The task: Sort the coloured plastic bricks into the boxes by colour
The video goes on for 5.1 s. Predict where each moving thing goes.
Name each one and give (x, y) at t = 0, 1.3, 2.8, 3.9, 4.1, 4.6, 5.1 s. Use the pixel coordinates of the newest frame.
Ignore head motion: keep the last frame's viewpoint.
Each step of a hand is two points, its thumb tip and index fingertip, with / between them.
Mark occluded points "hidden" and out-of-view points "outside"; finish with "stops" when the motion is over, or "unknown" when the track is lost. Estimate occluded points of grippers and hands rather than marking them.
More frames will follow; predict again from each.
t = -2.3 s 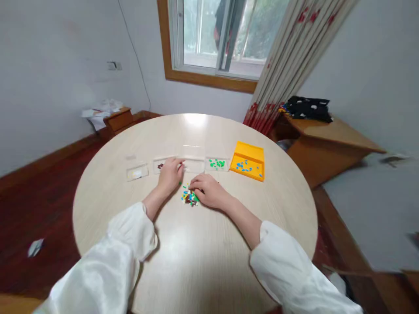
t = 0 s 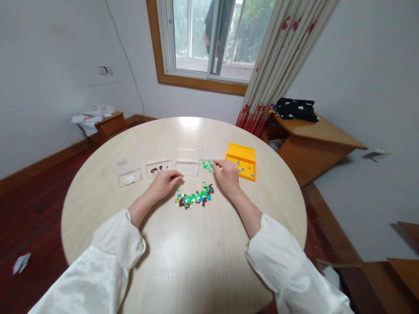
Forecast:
small green brick: (179, 190) (179, 190) (185, 181) (216, 162) hidden hidden hidden
small cream brick: hidden hidden hidden hidden (181, 187) (176, 179) (130, 166)
left hand: (181, 178)/(183, 180) (180, 186)/(177, 190) (190, 183)/(183, 178) (181, 186)/(182, 185) (181, 187)/(182, 189) (174, 182)/(175, 183) (130, 166)/(130, 166)
right hand: (214, 164)/(211, 163) (221, 163)/(219, 162) (187, 187)/(184, 183) (218, 164)/(216, 160) (217, 164)/(215, 160) (207, 176)/(205, 178) (206, 183)/(204, 187)

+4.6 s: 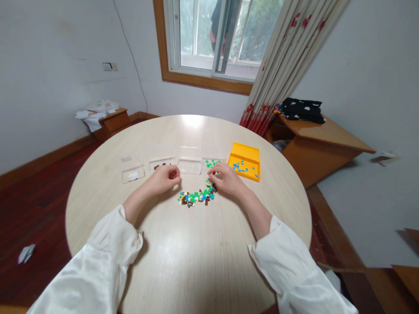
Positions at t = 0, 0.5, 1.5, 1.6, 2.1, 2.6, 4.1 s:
small cream brick: (179, 177) (133, 162) hidden hidden hidden hidden hidden
small cream brick: hidden hidden (201, 176) (197, 178) (192, 180) (191, 180) (136, 172)
left hand: (177, 180)/(178, 181) (134, 162)/(134, 163) (171, 169)/(171, 171) (182, 172)/(182, 175) (192, 181)/(191, 187) (193, 183)/(192, 184) (132, 173)/(133, 174)
right hand: (211, 175)/(208, 177) (209, 182)/(207, 186) (203, 175)/(203, 178) (198, 177)/(199, 180) (195, 178)/(193, 182) (192, 182)/(190, 181) (214, 185)/(211, 189)

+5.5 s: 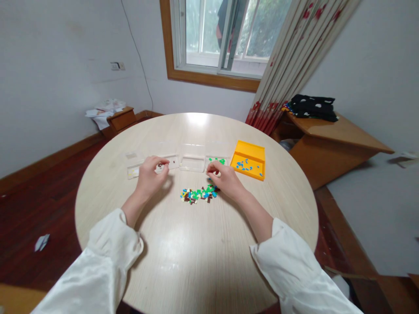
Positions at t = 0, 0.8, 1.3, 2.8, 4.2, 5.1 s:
small cream brick: (208, 174) (193, 180) (144, 162) hidden hidden hidden
small yellow brick: hidden hidden (184, 195) (188, 185) (138, 167) (137, 170)
left hand: (166, 165)/(169, 166) (195, 181)/(192, 182) (147, 162)/(146, 161) (190, 184)/(188, 190) (135, 171)/(138, 170) (152, 165)/(156, 165)
right hand: (210, 174)/(207, 174) (194, 181)/(193, 181) (187, 197)/(183, 197) (189, 188)/(188, 190) (193, 193)/(189, 196) (194, 192)/(192, 194)

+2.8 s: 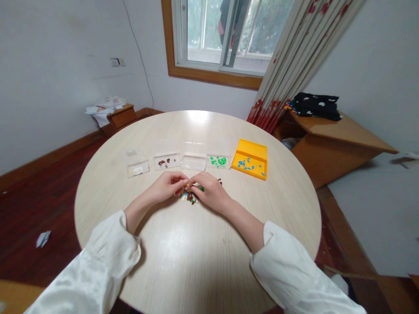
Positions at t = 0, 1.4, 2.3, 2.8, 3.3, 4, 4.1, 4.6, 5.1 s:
small yellow brick: (189, 184) (138, 165) (137, 168) (136, 170) (136, 170) hidden hidden hidden hidden
small yellow brick: hidden hidden hidden (191, 181) (187, 182) (140, 161) (140, 162) (140, 166) hidden
left hand: (191, 183)/(189, 189) (135, 169)/(138, 168) (153, 163)/(157, 163) (184, 176)/(182, 180) (190, 182)/(186, 190) (141, 163)/(141, 165) (141, 165)/(141, 167) (140, 169)/(140, 169) (141, 161)/(143, 161)
right hand: (190, 186)/(189, 189) (194, 192)/(190, 195) (194, 191)/(192, 193) (193, 182)/(190, 184) (190, 184)/(188, 186) (190, 195)/(181, 197) (191, 194)/(182, 196) (191, 193)/(182, 196) (193, 190)/(185, 192)

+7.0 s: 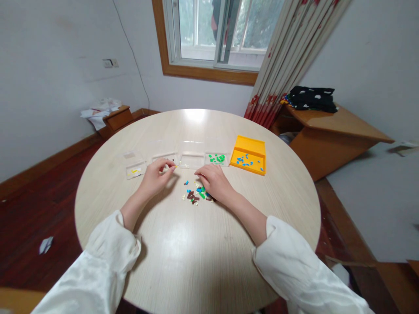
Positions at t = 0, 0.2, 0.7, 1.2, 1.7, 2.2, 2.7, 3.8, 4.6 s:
small yellow brick: (177, 166) (150, 156) (137, 163) hidden hidden hidden hidden hidden hidden
small yellow brick: hidden hidden hidden (196, 177) (187, 179) (182, 175) (134, 160) hidden hidden
small blue brick: (186, 182) (186, 182) (186, 182) (186, 182) (186, 182) (186, 182) hidden (237, 156) hidden
left hand: (173, 168)/(175, 169) (153, 159)/(153, 160) (137, 165)/(139, 167) (137, 163)/(141, 161) (187, 178)/(185, 183) (181, 174)/(180, 178) (135, 161)/(134, 167) (145, 162)/(149, 161) (187, 185)/(189, 185)
right hand: (198, 176)/(194, 177) (196, 181)/(193, 182) (197, 182)/(194, 186) (198, 178)/(195, 179) (192, 179)/(189, 182) (192, 179)/(187, 178) (188, 190)/(182, 187) (237, 154)/(233, 157) (232, 157)/(227, 154)

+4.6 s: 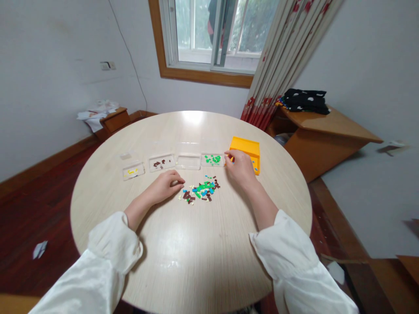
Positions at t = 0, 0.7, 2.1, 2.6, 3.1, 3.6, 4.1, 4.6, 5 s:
small brown brick: (183, 183) (157, 162) hidden hidden hidden hidden hidden hidden hidden
small white brick: hidden hidden (192, 175) (195, 169) (193, 157) hidden hidden hidden hidden
small white brick: hidden hidden hidden (188, 184) (183, 173) (183, 171) (182, 172) (193, 163) hidden
left hand: (183, 185)/(186, 186) (154, 163)/(159, 161) (187, 184)/(190, 184) (187, 184)/(189, 186) (181, 175)/(184, 175) (183, 173)/(181, 174) (183, 174)/(181, 174) (183, 186)/(189, 185) (187, 200)/(188, 195)
right hand: (227, 157)/(223, 155) (194, 188)/(189, 190) (195, 177)/(189, 176) (199, 172)/(193, 171) (201, 166)/(190, 158) (185, 173)/(181, 172) (186, 175)/(180, 174) (196, 166)/(190, 164) (199, 165)/(192, 153)

